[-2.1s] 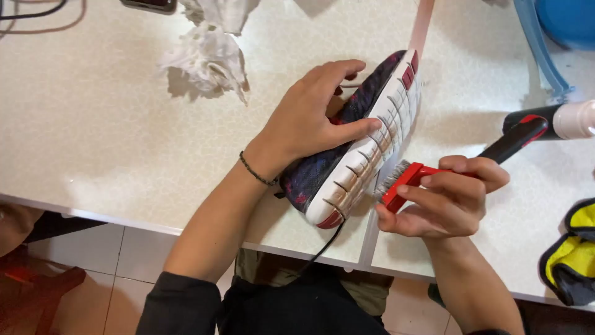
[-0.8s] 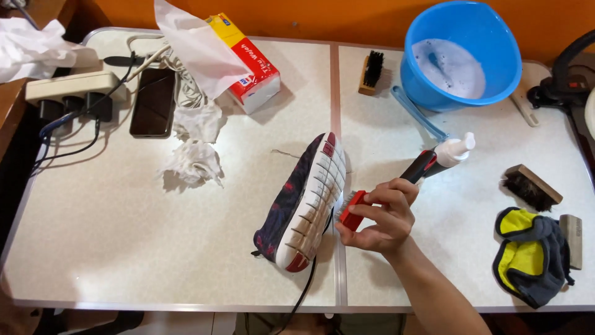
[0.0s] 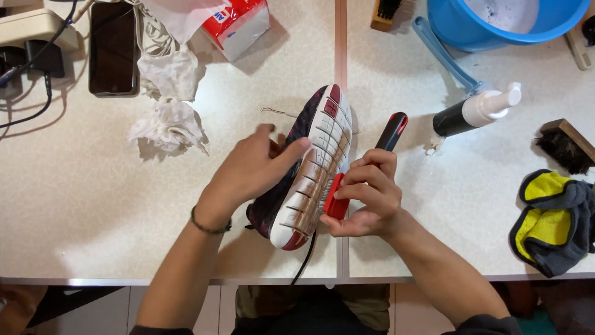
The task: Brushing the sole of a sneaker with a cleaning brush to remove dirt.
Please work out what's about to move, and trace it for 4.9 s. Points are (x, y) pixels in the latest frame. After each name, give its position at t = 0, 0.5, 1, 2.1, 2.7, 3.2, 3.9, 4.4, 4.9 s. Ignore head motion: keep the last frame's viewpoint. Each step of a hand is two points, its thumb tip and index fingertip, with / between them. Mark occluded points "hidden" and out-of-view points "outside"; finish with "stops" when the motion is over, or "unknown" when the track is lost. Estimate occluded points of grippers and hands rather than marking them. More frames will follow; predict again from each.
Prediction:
dark purple sneaker with white sole: (307, 169) (301, 151) (302, 149) (301, 150) (296, 146) (297, 147) (301, 147) (299, 153) (298, 157)
red and black cleaning brush: (366, 168) (361, 174) (375, 170) (359, 195) (365, 206) (373, 176) (371, 174) (353, 208) (362, 178)
left hand: (316, 145)/(276, 140) (314, 122)/(307, 128) (314, 125)/(306, 136) (296, 117)/(292, 141) (288, 114)/(289, 138) (293, 114)/(291, 137) (298, 116)/(294, 141) (302, 120)/(287, 144) (307, 124)/(294, 147)
right hand: (321, 216)/(338, 200) (308, 227)/(323, 212) (316, 223)/(334, 202) (302, 253)/(315, 230) (304, 255)/(318, 238) (313, 224)/(331, 207) (311, 221)/(329, 204) (294, 267)/(313, 244) (302, 227)/(319, 207)

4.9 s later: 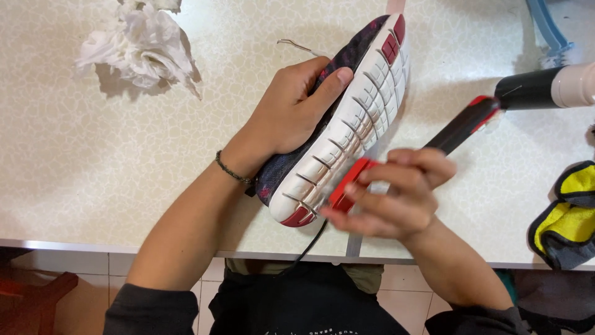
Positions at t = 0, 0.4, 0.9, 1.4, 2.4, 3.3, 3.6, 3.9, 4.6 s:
red and black cleaning brush: (414, 160) (422, 150) (422, 154) (395, 182) (424, 149) (388, 190) (402, 176) (440, 134) (429, 143)
right hand: (321, 211)/(349, 191) (329, 198)/(354, 176) (327, 206)/(354, 177) (304, 240)/(330, 222) (332, 199)/(355, 177) (304, 251)/(326, 229) (314, 235)/(338, 209) (349, 176)/(378, 157) (339, 191)/(366, 169)

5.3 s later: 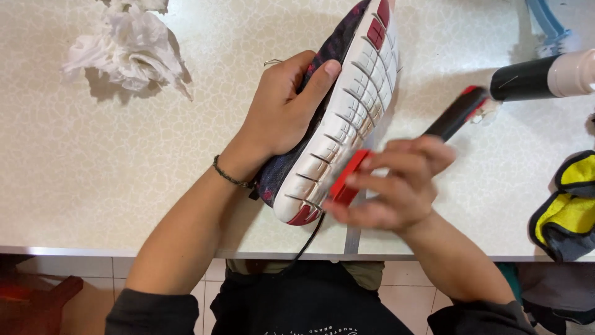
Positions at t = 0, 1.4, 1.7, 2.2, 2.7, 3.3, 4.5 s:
dark purple sneaker with white sole: (333, 114) (327, 121) (329, 109) (325, 96) (327, 99) (326, 108) (327, 100)
red and black cleaning brush: (412, 149) (385, 169) (426, 127) (401, 175) (414, 149) (404, 167) (416, 140)
left hand: (335, 63)/(308, 96) (336, 66)/(309, 100) (329, 56)/(305, 93) (296, 38)/(292, 81) (308, 42)/(294, 84) (319, 48)/(305, 86) (310, 48)/(302, 87)
right hand: (323, 201)/(349, 176) (298, 233)/(325, 213) (340, 184)/(367, 154) (317, 242)/(336, 223) (326, 199)/(354, 177) (364, 222)/(359, 206) (336, 196)/(364, 173)

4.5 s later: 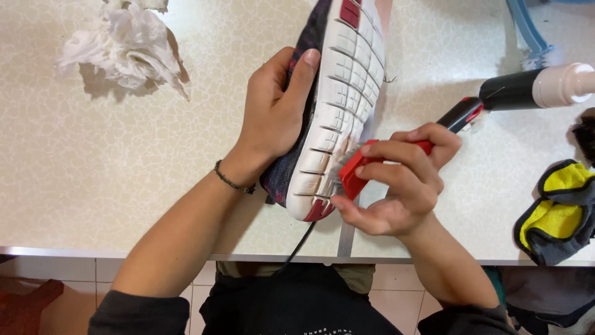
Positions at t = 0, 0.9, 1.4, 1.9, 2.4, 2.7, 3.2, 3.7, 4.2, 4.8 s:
dark purple sneaker with white sole: (327, 104) (294, 80) (297, 74) (300, 70) (286, 75) (277, 74) (262, 67) (267, 75) (260, 69) (280, 84)
red and black cleaning brush: (414, 145) (431, 142) (426, 149) (436, 139) (433, 143) (435, 134) (411, 139) (423, 132) (414, 136) (426, 138)
left hand: (313, 53)/(303, 91) (253, 107)/(258, 91) (265, 126)/(258, 87) (278, 133)/(286, 50) (315, 151)/(304, 90) (315, 146)/(300, 74) (306, 134)/(292, 117) (312, 146)/(298, 128) (307, 139)/(304, 91) (317, 166)/(318, 109)
right hand: (335, 198)/(362, 176) (353, 192)/(374, 175) (350, 201)/(367, 187) (356, 186)/(377, 172) (356, 193)/(374, 179) (364, 177)/(384, 154) (355, 190)/(372, 174) (365, 168)/(384, 155) (354, 189)/(373, 172) (357, 189)/(379, 170)

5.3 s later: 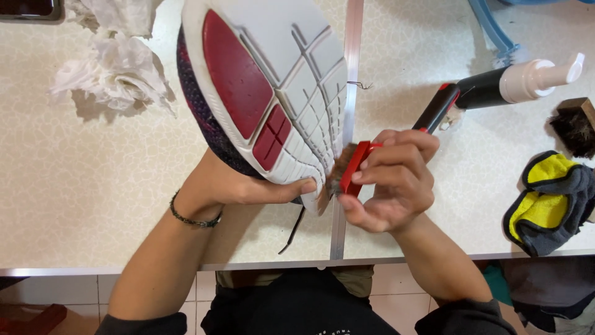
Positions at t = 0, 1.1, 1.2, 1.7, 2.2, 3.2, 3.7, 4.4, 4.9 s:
dark purple sneaker with white sole: (268, 102) (287, 108) (296, 109) (300, 114) (305, 120) (308, 130) (307, 129) (334, 151) (292, 118)
red and black cleaning brush: (400, 140) (408, 150) (416, 136) (415, 140) (420, 141) (419, 145) (415, 147) (433, 142) (366, 186)
left hand: (310, 189)/(310, 124) (323, 195)/(320, 169) (322, 201)/(322, 159) (327, 205)/(325, 170) (328, 210)/(333, 167) (327, 216)/(331, 166) (326, 216)/(330, 167) (330, 230)/(329, 101) (275, 95)/(298, 78)
right hand: (340, 199)/(356, 180) (340, 208)/(358, 196) (353, 189)/(375, 177) (353, 197)/(368, 183) (353, 201)/(372, 185) (354, 206)/(371, 193) (353, 211)/(369, 197) (374, 197)/(392, 190) (308, 255)/(315, 235)

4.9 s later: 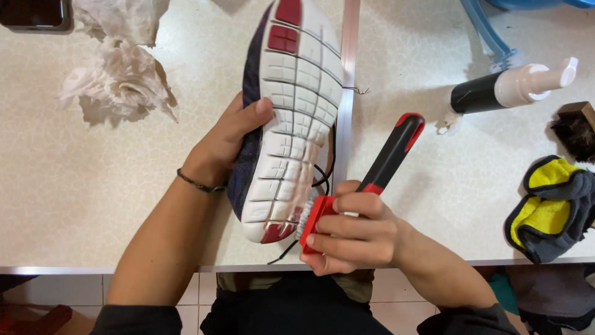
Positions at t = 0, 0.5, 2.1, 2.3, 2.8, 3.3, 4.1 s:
dark purple sneaker with white sole: (288, 123) (294, 137) (281, 142) (282, 141) (281, 143) (280, 139) (273, 134)
red and black cleaning brush: (361, 189) (348, 213) (363, 254) (360, 262) (375, 218) (351, 265) (360, 251)
left hand: (270, 101)/(295, 84) (283, 102)/(317, 115) (272, 93)/(296, 100) (276, 99)/(298, 104) (277, 100)/(300, 102) (267, 93)/(292, 101) (254, 81)/(282, 96)
right hand: (303, 257)/(310, 237) (277, 264)/(284, 253) (281, 266)/(290, 262) (289, 261)/(291, 265) (289, 243)/(295, 248) (286, 260)/(284, 265) (285, 253)/(288, 248)

